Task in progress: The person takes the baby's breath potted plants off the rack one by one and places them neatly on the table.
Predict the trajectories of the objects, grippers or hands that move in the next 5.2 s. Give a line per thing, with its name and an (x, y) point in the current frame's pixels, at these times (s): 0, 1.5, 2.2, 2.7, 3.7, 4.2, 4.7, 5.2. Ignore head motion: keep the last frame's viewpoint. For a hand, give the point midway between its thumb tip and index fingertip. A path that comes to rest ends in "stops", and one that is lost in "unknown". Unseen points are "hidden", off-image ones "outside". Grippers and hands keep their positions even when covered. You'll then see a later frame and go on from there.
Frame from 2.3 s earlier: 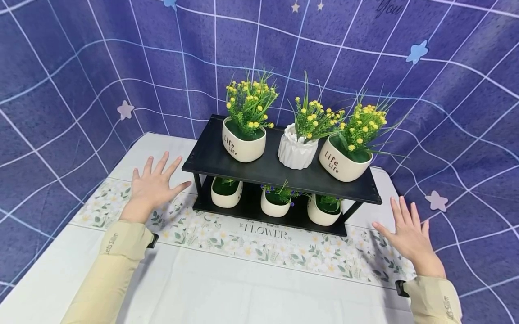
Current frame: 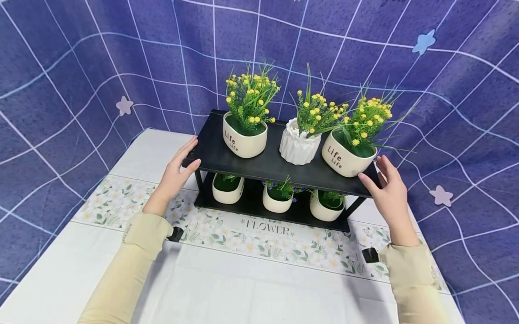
cream 'Life' pot with yellow flowers: (354, 141) (354, 141) (366, 142) (377, 142) (389, 142) (400, 143) (411, 144) (407, 158)
right hand: (367, 164) (353, 153) (365, 153) (375, 151) (388, 152) (397, 154) (404, 158) (402, 168)

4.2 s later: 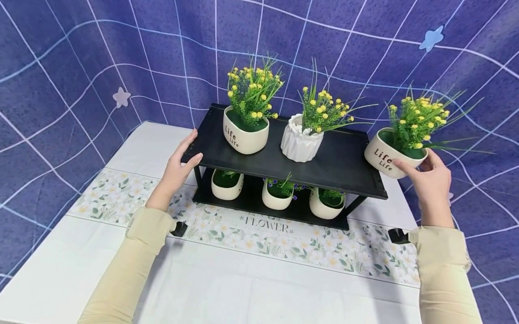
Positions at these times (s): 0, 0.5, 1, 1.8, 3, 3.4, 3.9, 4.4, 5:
cream 'Life' pot with yellow flowers: (403, 142) (414, 143) (408, 157) (397, 166) (388, 181) (389, 181) (394, 182) stops
right hand: (401, 153) (407, 157) (404, 168) (391, 176) (389, 188) (390, 189) (392, 195) (397, 195) (393, 193)

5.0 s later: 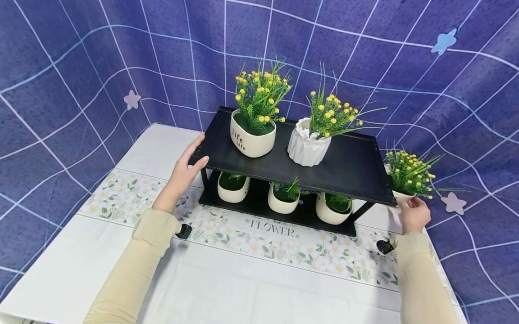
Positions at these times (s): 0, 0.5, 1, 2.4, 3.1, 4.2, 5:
right hand: (402, 199) (402, 198) (403, 195) (386, 158) (344, 136) (312, 128) (310, 129)

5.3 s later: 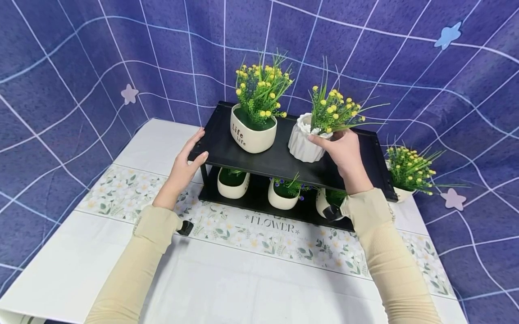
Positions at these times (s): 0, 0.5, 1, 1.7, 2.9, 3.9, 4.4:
white ribbed pot with yellow flowers: (315, 129) (323, 130) (358, 133) (390, 146) (392, 155) (412, 157) (433, 162)
right hand: (312, 126) (319, 129) (351, 134) (384, 145) (388, 154) (410, 156) (435, 159)

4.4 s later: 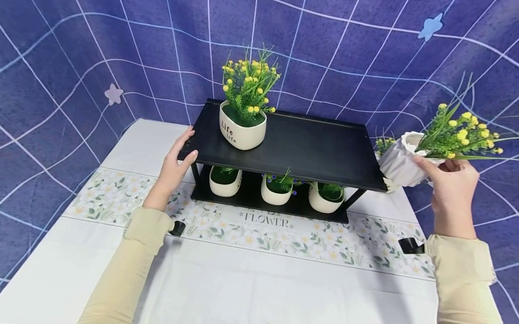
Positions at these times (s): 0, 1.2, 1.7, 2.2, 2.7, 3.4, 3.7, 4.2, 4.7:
white ribbed pot with yellow flowers: (419, 152) (415, 168) (409, 176) (403, 182) (394, 186) (386, 190) (385, 190) (386, 191) (388, 193)
right hand: (420, 150) (416, 171) (407, 176) (399, 181) (394, 186) (390, 189) (389, 189) (389, 191) (389, 194)

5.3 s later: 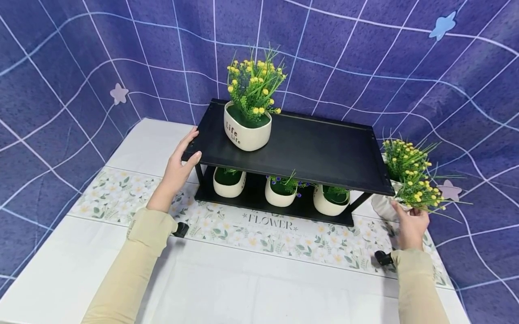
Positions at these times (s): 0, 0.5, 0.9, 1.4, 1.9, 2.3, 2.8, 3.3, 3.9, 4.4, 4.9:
right hand: (397, 197) (402, 195) (416, 187) (426, 169) (389, 148) (358, 138) (312, 131) (281, 127) (262, 129) (257, 129) (252, 126)

